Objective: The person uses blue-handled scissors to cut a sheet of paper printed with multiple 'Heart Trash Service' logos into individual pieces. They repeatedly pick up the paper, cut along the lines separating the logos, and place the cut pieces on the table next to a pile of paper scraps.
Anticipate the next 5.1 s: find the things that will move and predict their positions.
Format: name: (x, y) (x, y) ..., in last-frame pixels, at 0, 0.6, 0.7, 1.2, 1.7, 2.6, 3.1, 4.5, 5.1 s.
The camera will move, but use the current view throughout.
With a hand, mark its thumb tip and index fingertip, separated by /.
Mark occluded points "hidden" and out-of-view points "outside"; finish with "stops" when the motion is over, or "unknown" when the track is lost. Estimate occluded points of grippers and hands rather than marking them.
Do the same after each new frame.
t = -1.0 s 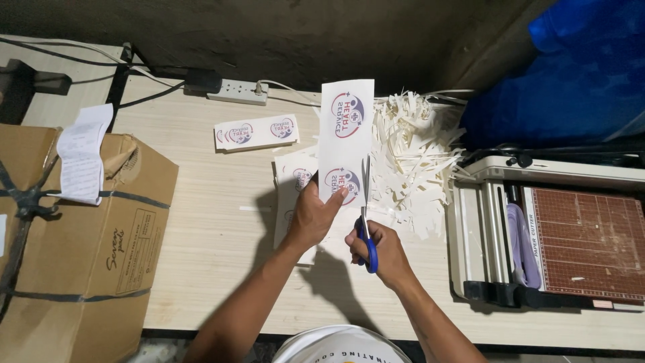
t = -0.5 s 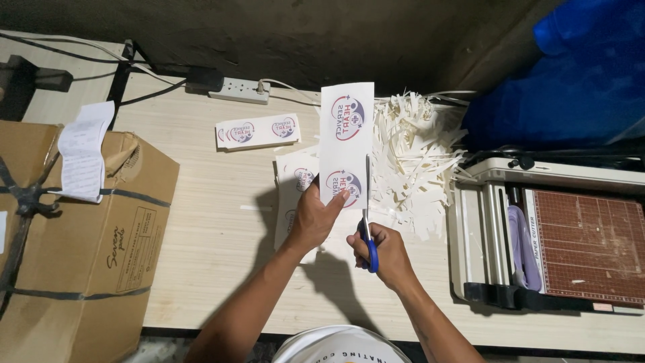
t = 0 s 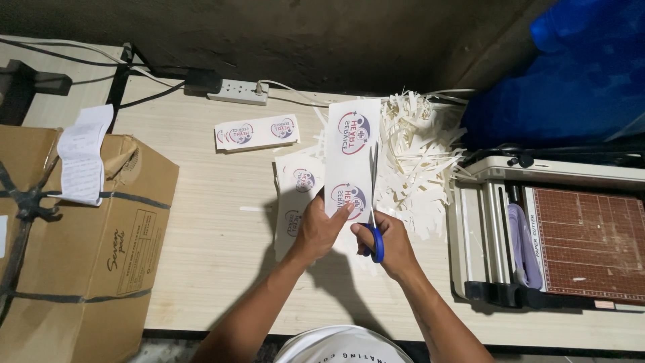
blue-handled scissors: (374, 210) (382, 201) (383, 200) (381, 199) (384, 196) (426, 175) (392, 193) (364, 225) (371, 211)
white paper sheet with two logos: (352, 160) (359, 172) (360, 174) (359, 177) (360, 187) (353, 186) (320, 186) (310, 172) (318, 179)
left hand: (352, 204)/(348, 197) (357, 215)/(354, 210) (357, 217)/(354, 213) (358, 219)/(355, 213) (359, 227)/(356, 216) (287, 182)/(297, 169) (359, 202)/(354, 194) (354, 180)/(351, 175) (360, 192)/(358, 186)
right hand: (353, 226)/(356, 232) (360, 215)/(360, 219) (361, 212)/(359, 213) (359, 214)/(360, 218) (361, 209)/(361, 212) (395, 195)/(399, 193) (369, 211)/(369, 211) (346, 243)/(353, 249) (352, 230)/(359, 238)

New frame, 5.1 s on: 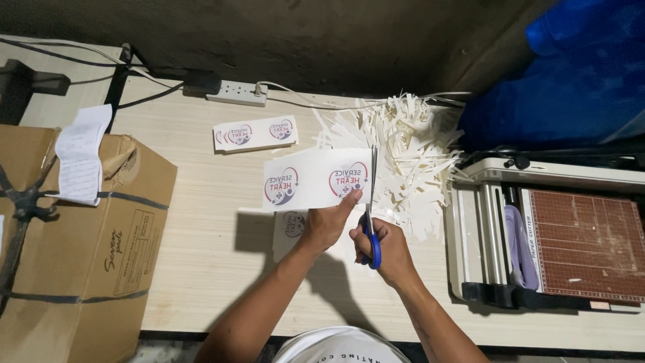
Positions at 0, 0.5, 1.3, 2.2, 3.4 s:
blue-handled scissors: (369, 212) (401, 199) (382, 206) (360, 231) (365, 219)
white paper sheet with two logos: (316, 179) (322, 178) (342, 179) (338, 140) (347, 148)
left hand: (358, 193)/(356, 187) (354, 203)/(353, 189) (345, 193)/(330, 172) (345, 179)/(333, 157) (349, 191)/(338, 164)
right hand: (350, 231)/(357, 239) (383, 215)/(376, 210) (361, 226)/(364, 224) (344, 249)/(349, 255) (347, 237)/(354, 244)

